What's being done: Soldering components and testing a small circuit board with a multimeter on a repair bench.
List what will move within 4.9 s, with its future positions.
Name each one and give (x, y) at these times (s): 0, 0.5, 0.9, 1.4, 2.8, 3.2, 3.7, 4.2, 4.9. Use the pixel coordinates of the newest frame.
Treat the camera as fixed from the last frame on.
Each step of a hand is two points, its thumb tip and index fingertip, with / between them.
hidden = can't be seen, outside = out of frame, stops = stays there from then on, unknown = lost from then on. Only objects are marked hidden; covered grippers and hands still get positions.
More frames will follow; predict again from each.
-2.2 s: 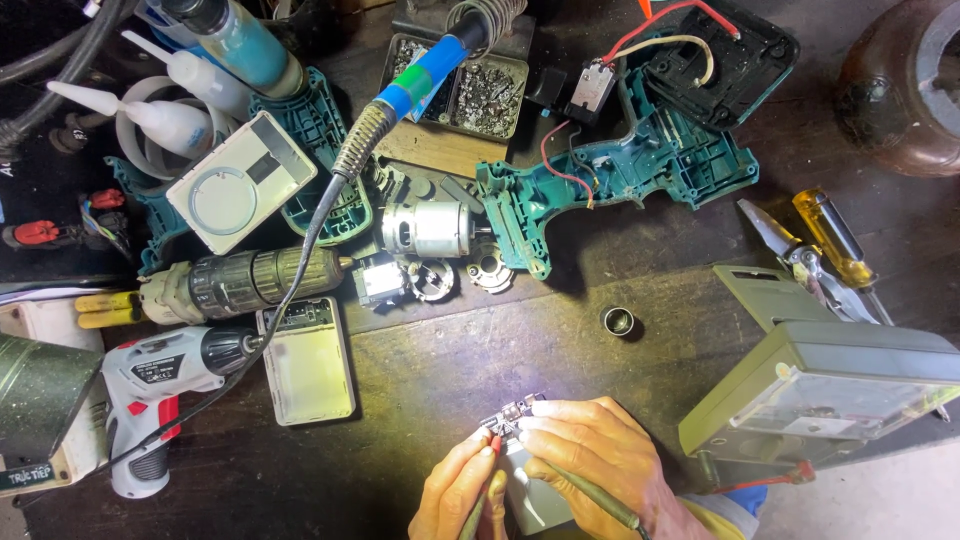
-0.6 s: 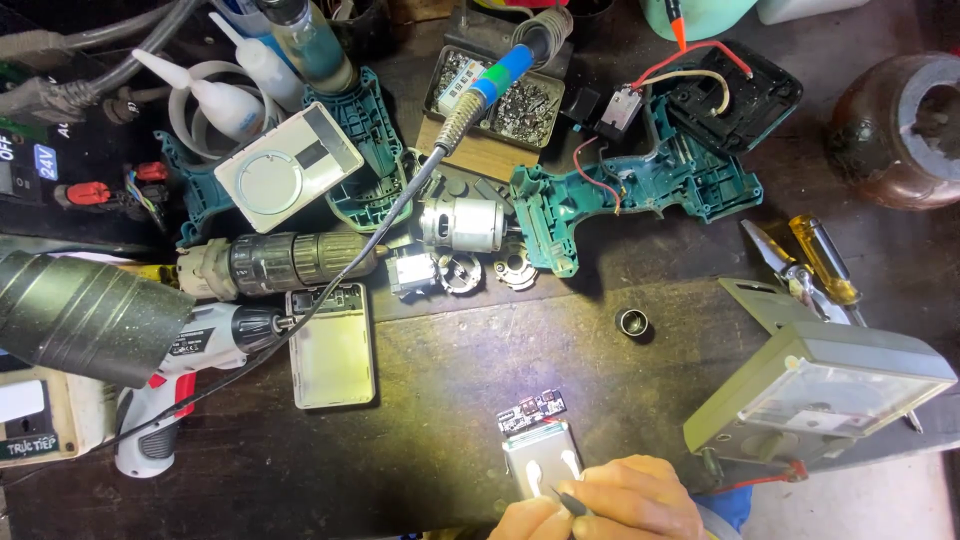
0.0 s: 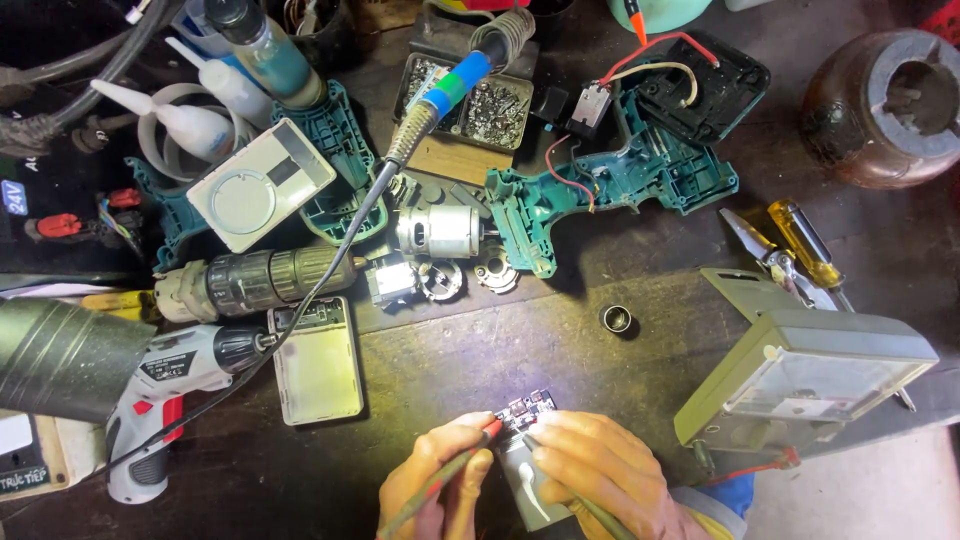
red multimeter probe: (441, 478) (432, 454) (431, 449) (432, 446) (432, 446) (487, 490) (499, 472) stops
black multimeter probe: (590, 503) (586, 501) (585, 500) (583, 496) (582, 495) (591, 488) (587, 478) stops
left hand: (484, 452)/(488, 437) (477, 443)/(485, 427) (475, 441)/(483, 426) (476, 437)/(483, 423) (477, 437)/(486, 426) (502, 505)/(505, 455) (510, 484)/(504, 452) stops
right hand: (540, 489)/(540, 453) (538, 478)/(538, 448) (534, 470)/(537, 447) (531, 465)/(534, 443) (530, 463)/(534, 444) (539, 474)/(536, 439) (539, 467)/(532, 433) stops

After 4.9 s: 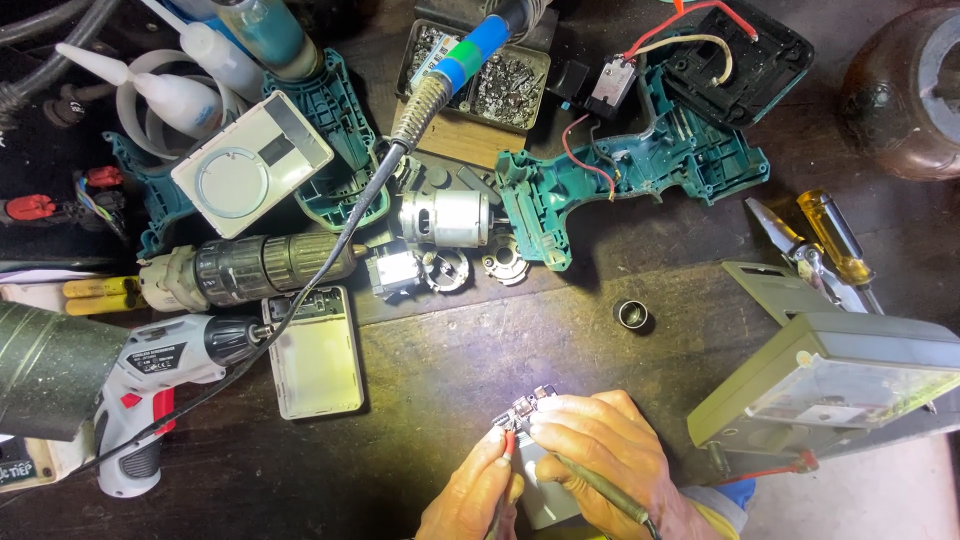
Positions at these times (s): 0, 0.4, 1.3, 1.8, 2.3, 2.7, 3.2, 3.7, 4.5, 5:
red multimeter probe: (504, 474) (503, 474) (504, 474) (504, 473) (507, 470) (514, 473) (527, 488) (528, 499) (606, 488) (624, 474)
black multimeter probe: (595, 482) (594, 481) (599, 481) (599, 480) (601, 475) (600, 475) (581, 474) outside outside (482, 519)
small circuit board with attached silver battery: (535, 456) (534, 456) (537, 456) (537, 455) (537, 452) (536, 452) (542, 462) (542, 462) (542, 462) (547, 473)
left hand: (519, 489)/(512, 454) (516, 488)/(511, 456) (513, 497)/(514, 444) (519, 491)/(514, 449) (516, 469)/(507, 444) (520, 475)/(510, 451) (532, 490)/(521, 482) (529, 527)/(528, 536) outside/(471, 492) (507, 485)/(505, 469)
right hand: (545, 472)/(539, 437) (542, 471)/(537, 436) (545, 471)/(541, 436) (545, 470)/(542, 435) (548, 465)/(542, 431) (546, 466)/(540, 433) (576, 521)/(574, 492) outside/(546, 534) (610, 527)/(600, 522) (580, 469)/(575, 458)

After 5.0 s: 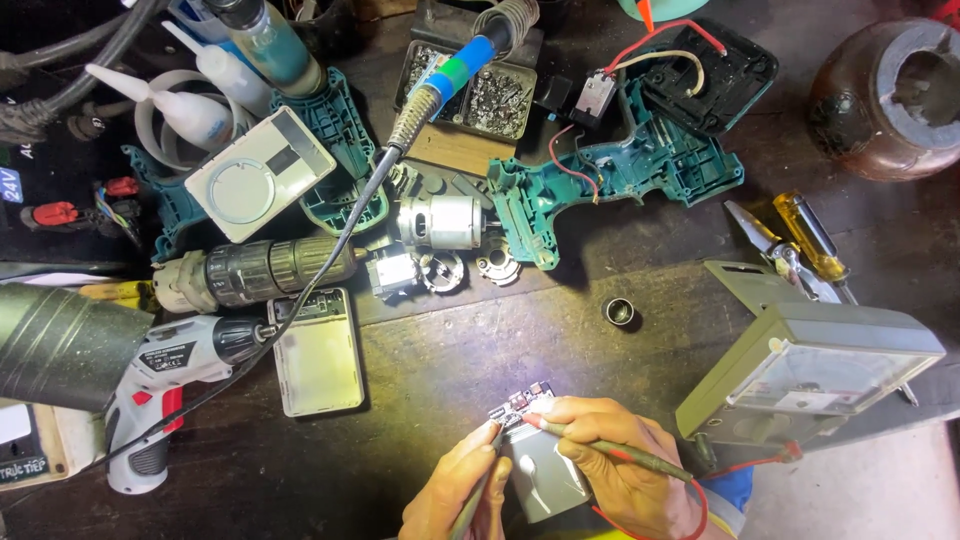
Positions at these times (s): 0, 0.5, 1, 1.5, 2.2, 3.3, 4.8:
black multimeter probe: (475, 492) (481, 486) (485, 486) (485, 488) (489, 491) (485, 483) (490, 479)
left hand: (498, 461)/(497, 446) (495, 455)/(498, 434) (503, 446)/(499, 431) (506, 450)/(500, 430) (507, 446)/(503, 432) (505, 449)/(499, 435) (511, 441)/(503, 433)

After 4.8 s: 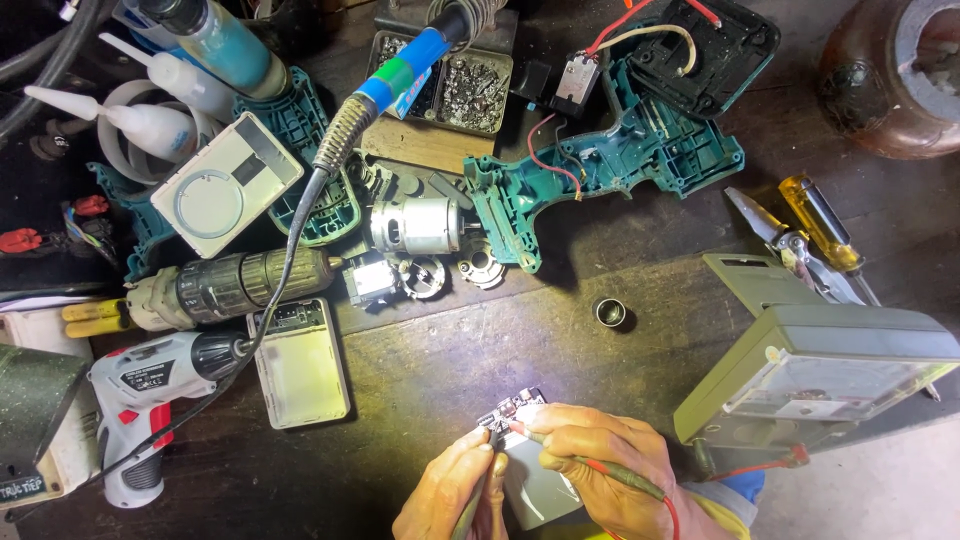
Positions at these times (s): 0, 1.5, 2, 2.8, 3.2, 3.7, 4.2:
left hand: (497, 454)/(490, 446) (498, 447)/(495, 436) (496, 453)/(493, 445) (499, 485)/(503, 462) (503, 491)/(506, 465) (500, 474)/(502, 456) (504, 489)/(504, 460)

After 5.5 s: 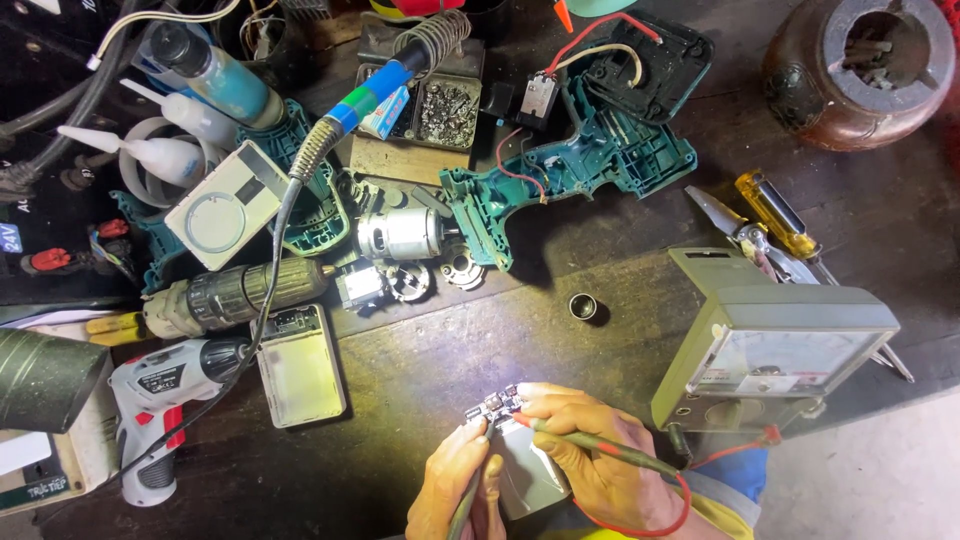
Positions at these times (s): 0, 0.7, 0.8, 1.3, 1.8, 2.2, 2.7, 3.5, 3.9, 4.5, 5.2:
red multimeter probe: (594, 444) (581, 435) (580, 435) (578, 433) (579, 433) (578, 440) (578, 443) (577, 466) (552, 477) (584, 459) (582, 453)
right hand: (545, 438)/(546, 426) (527, 432)/(535, 414) (525, 430)/(533, 413) (522, 431)/(529, 413) (524, 429)/(532, 412) (527, 433)/(534, 420) (528, 434)/(533, 423) (543, 451)/(528, 438) (544, 493)/(526, 458) (542, 436)/(535, 431) (539, 439)/(531, 425)

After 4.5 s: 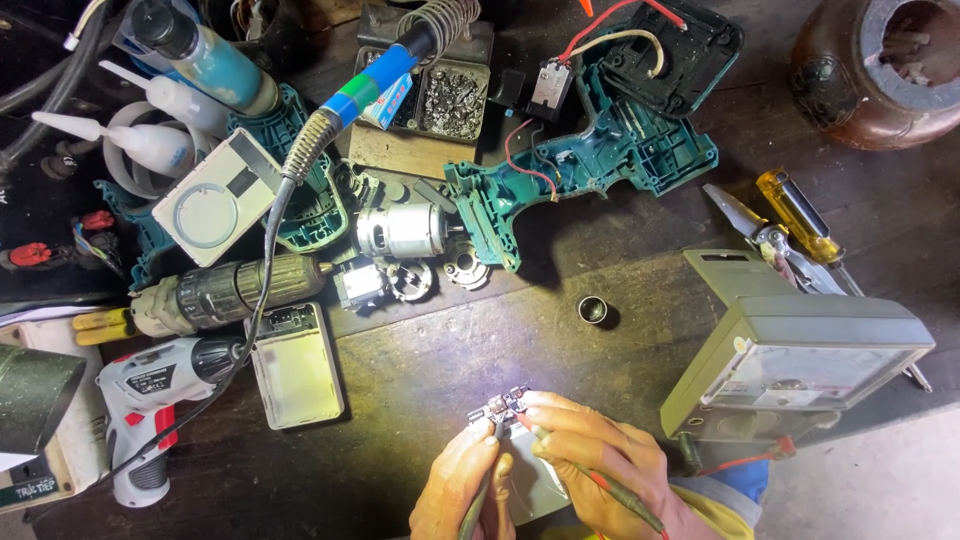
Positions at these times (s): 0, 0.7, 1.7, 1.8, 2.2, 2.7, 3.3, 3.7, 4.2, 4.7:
red multimeter probe: (593, 476) (591, 470) (596, 463) (595, 464) (596, 464) (603, 457) (598, 455) (577, 448) stops
black multimeter probe: (480, 492) (481, 492) (480, 492) (479, 492) (479, 493) (478, 494) (485, 479) (493, 458) stops
small circuit board with attached silver battery: (522, 455) (522, 455) (523, 453) (522, 453) (522, 454) (522, 452) (515, 449) (504, 445) (507, 440) (511, 439)
right hand: (548, 450)/(541, 445) (545, 453)/(538, 439) (543, 446)/(545, 432) (543, 446)/(544, 432) (544, 443)/(545, 431) (543, 440)/(552, 434) (546, 429)/(551, 433) (526, 427)/(537, 429) (530, 423)/(536, 428) (530, 419)/(535, 429)

